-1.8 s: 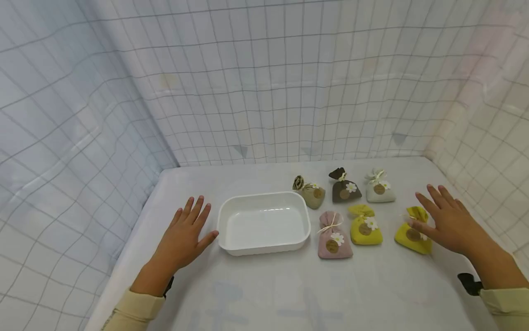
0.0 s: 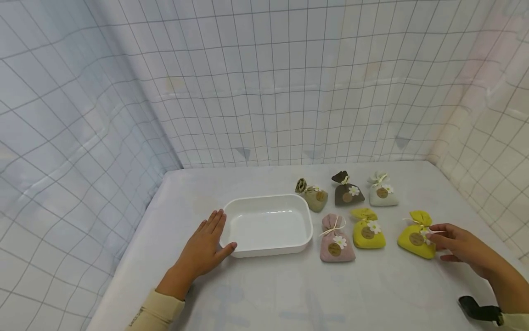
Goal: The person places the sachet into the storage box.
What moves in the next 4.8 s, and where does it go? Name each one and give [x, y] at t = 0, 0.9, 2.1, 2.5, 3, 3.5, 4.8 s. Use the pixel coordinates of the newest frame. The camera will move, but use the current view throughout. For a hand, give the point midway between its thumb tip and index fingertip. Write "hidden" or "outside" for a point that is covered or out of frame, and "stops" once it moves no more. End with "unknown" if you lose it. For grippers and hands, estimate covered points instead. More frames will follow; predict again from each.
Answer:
yellow sachet: [417, 237] [417, 237] [417, 238] [416, 237] [415, 236] [415, 235] [408, 221]
right hand: [419, 230] [418, 235] [415, 235] [413, 235] [411, 234] [411, 232] [404, 216]

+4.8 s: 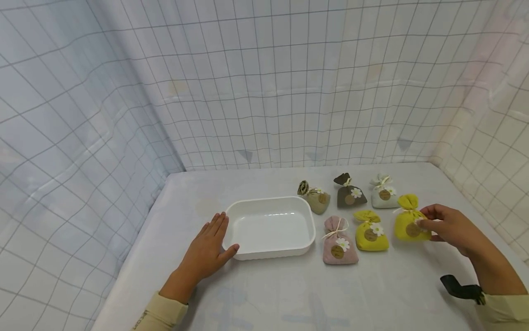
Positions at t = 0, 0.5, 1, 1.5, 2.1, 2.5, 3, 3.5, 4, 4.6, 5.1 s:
yellow sachet: [412, 222] [397, 214] [383, 206] [371, 202] [356, 197] [347, 190] [328, 186] [309, 187] [292, 190] [273, 195] [259, 200]
right hand: [407, 218] [393, 210] [379, 203] [365, 196] [350, 192] [340, 185] [323, 181] [304, 182] [287, 185] [267, 190] [254, 194]

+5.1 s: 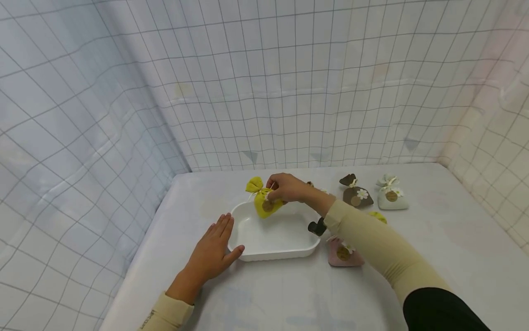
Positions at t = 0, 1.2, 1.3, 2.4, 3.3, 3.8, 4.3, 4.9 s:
yellow sachet: [264, 200] [245, 219] stops
right hand: [260, 195] [241, 212] [240, 213] [243, 210] [262, 192] [284, 181] [307, 180] [341, 187]

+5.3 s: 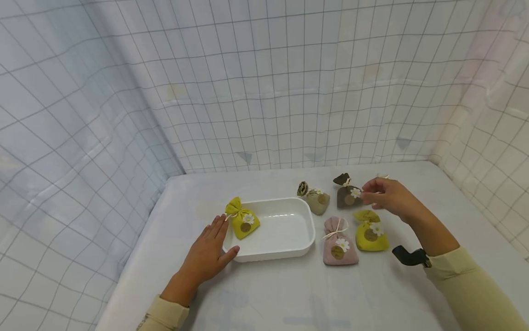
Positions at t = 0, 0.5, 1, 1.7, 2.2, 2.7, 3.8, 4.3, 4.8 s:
yellow sachet: [371, 234] [371, 234] [371, 234] [371, 234] [369, 234] [368, 235] [367, 235] [366, 228] [364, 222]
right hand: [352, 194] [365, 209] [372, 221] [370, 226] [367, 229] [364, 230] [362, 227] [362, 220] [359, 214]

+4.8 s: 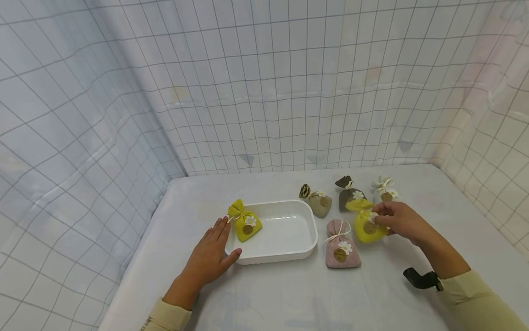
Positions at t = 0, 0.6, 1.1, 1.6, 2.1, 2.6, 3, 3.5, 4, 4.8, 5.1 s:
yellow sachet: [368, 224] [359, 218] [349, 213] [333, 212] [324, 207] [315, 204] [306, 203] [294, 203] [283, 204] [271, 208] [268, 212]
right hand: [362, 216] [353, 211] [343, 205] [328, 203] [319, 199] [310, 196] [301, 196] [289, 196] [277, 196] [264, 201] [262, 204]

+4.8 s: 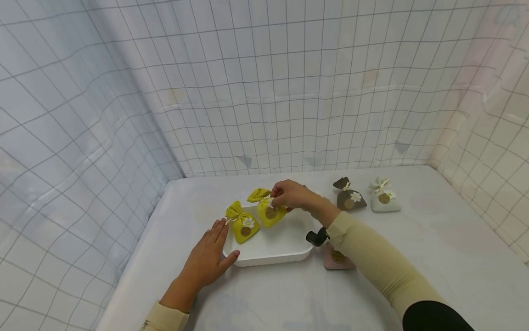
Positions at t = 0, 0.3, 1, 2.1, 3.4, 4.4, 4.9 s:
yellow sachet: [269, 210] [266, 213] [264, 218] [267, 225] stops
right hand: [262, 202] [260, 205] [257, 210] [259, 213] [308, 209] [334, 223] [338, 235]

